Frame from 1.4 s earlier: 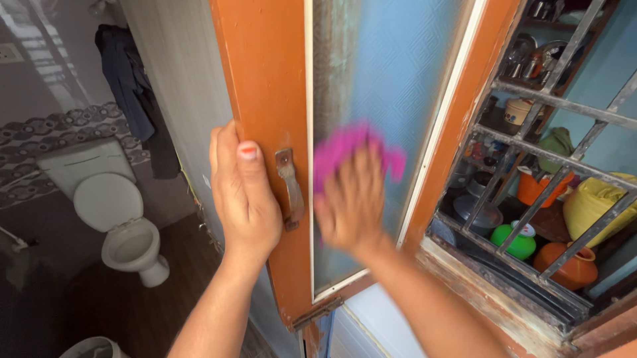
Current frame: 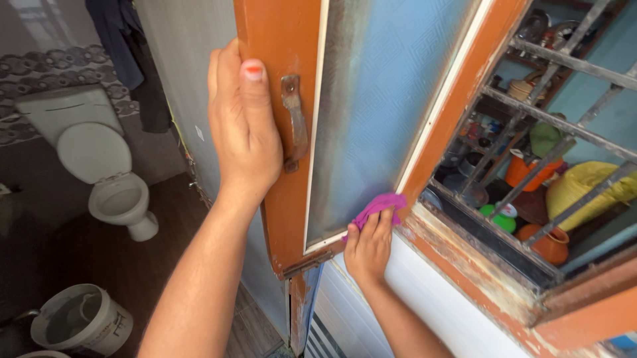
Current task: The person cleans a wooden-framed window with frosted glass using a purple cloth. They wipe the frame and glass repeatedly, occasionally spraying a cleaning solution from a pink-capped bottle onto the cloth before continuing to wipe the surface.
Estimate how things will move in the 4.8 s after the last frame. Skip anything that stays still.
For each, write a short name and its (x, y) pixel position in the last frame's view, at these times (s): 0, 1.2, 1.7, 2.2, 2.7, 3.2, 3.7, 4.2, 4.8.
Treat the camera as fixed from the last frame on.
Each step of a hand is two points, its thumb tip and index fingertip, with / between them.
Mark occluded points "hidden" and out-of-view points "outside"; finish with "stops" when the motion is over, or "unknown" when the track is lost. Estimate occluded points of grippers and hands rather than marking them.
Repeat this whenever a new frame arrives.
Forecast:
purple cloth: (378, 210) (345, 222) (345, 218) (347, 232) (351, 230) (377, 179) (352, 208) (359, 184) (334, 16)
left hand: (250, 66)/(266, 51) (240, 83)/(249, 61) (243, 83)/(254, 62) (337, 178)/(340, 161) (336, 178)/(333, 173) (337, 178)/(335, 177) (336, 178)/(335, 176) (331, 184)/(333, 176) (234, 154)/(205, 107)
right hand: (352, 222)/(378, 205) (348, 219)/(351, 210) (347, 217)/(350, 210) (355, 211)/(361, 205) (355, 210)/(363, 208) (380, 172)/(385, 171) (350, 197)/(354, 197) (351, 200)/(355, 195) outside

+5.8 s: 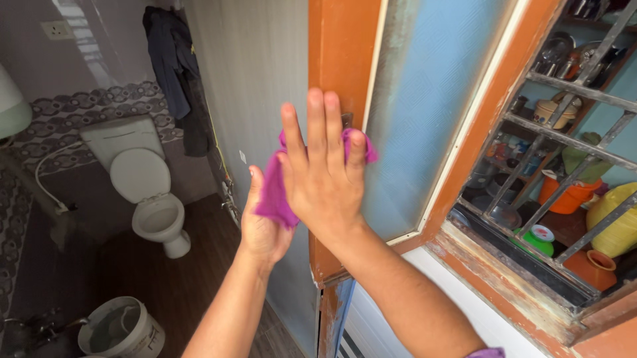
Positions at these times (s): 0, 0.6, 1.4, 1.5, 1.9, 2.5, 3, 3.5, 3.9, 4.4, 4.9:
purple cloth: (284, 189) (317, 245) (322, 261) (325, 269) (284, 220) (322, 16) outside (343, 81) (325, 165) (322, 244) (273, 305)
left hand: (249, 168)/(295, 148) (328, 277)/(323, 266) (301, 264)/(303, 259) (308, 273)/(311, 262) (253, 210)/(255, 195) outside outside (347, 79)/(330, 81) (332, 164)/(321, 161) (328, 242)/(317, 231) (275, 302)/(288, 286)
right hand: (288, 157)/(297, 116) (313, 260)/(319, 237) (335, 247)/(333, 241) (323, 251)/(321, 246) (345, 195)/(347, 187) (356, 173)/(349, 173) (355, 177)/(349, 175) (355, 178)/(351, 176) (350, 178)/(348, 174) (347, 174)/(345, 173) (322, 292)/(325, 270)

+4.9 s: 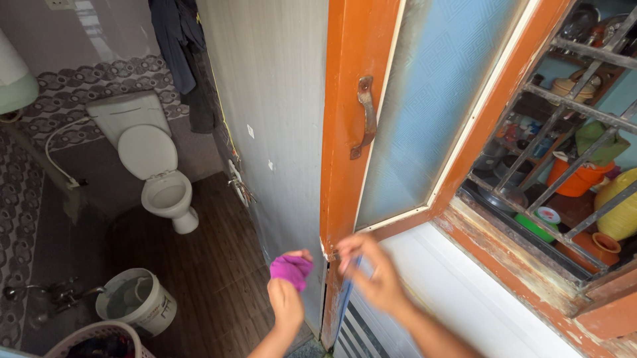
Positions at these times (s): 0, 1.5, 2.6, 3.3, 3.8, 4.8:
purple cloth: (291, 271) (401, 194) outside outside outside outside
left hand: (292, 268)/(305, 254) (329, 140)/(355, 124) (328, 136)/(353, 139) (328, 137)/(351, 137) (329, 134)/(344, 120) (382, 84)/(352, 54)
right hand: (341, 260)/(345, 238) (421, 182)/(422, 178) (434, 22)/outside outside outside outside

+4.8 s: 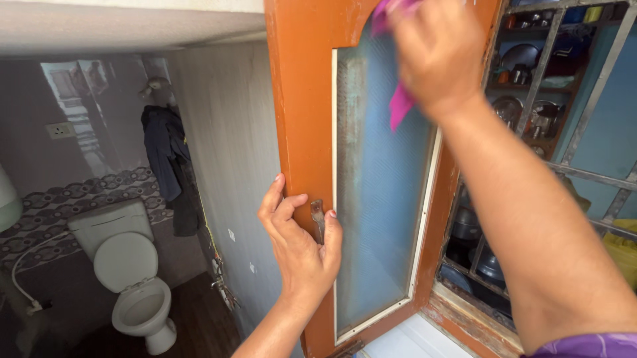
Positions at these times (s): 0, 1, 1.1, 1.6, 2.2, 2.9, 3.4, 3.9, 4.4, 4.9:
purple cloth: (396, 60) (478, 121) (478, 70) (480, 57) outside (416, 20) (359, 56) (425, 11) (420, 25) (351, 207)
left hand: (329, 213)/(301, 197) (334, 213)/(311, 202) (334, 214)/(311, 203) (332, 217)/(315, 207) (329, 220)/(314, 211) (354, 133)/(332, 71) (334, 132)/(344, 96) (364, 155)/(347, 127) (363, 158)/(339, 128) (367, 141)/(356, 117)
right hand: (410, 36)/(395, 18) (487, 122)/(481, 114) (488, 79)/(483, 66) (493, 53)/(489, 52) outside unknown

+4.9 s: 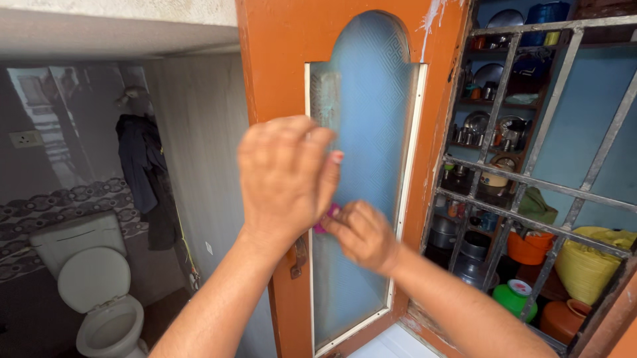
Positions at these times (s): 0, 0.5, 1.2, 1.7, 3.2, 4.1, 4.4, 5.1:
purple cloth: (326, 218) (350, 158) (396, 187) (403, 88) (332, 357) (366, 356) (391, 319) (410, 324)
left hand: (335, 155)/(323, 132) (339, 158)/(336, 143) (337, 152)/(336, 148) (333, 157)/(336, 153) (329, 313)/(320, 298) (329, 302)/(322, 292) (332, 302)/(328, 294) (327, 300)/(325, 297)
right hand: (332, 211)/(328, 209) (350, 155)/(354, 164) (414, 197)/(404, 180) (418, 121)/(408, 105) (334, 346)/(330, 336) (370, 352)/(363, 339) (407, 327)/(395, 310) (424, 321)/(415, 308)

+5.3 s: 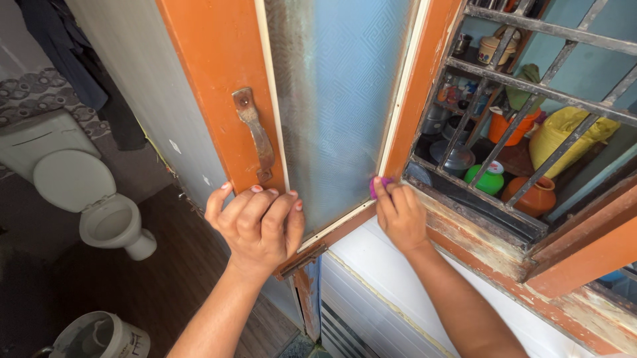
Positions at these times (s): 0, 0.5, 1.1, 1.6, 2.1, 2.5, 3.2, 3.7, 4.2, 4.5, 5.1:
purple cloth: (379, 186) (359, 227) (388, 235) (391, 237) (383, 219) (378, 211) (382, 244) (381, 247) (372, 253) (366, 269) (378, 249)
left hand: (294, 197)/(292, 198) (293, 195)/(296, 200) (369, 230)/(366, 198) (365, 226)/(367, 203) (352, 233)/(357, 206) (351, 237)/(356, 211) (371, 240)/(370, 229) (371, 248)/(373, 226) (374, 234)/(372, 237) (377, 242)/(369, 244) (382, 251)/(377, 242)
right hand: (383, 199)/(377, 181) (367, 234)/(358, 221) (392, 236)/(396, 228) (399, 239)/(403, 231) (387, 212)/(393, 205) (375, 219)/(371, 201) (397, 236)/(396, 232) (397, 242)/(400, 237) (386, 244)/(384, 230) (389, 252)/(385, 237) (398, 246)/(397, 246)

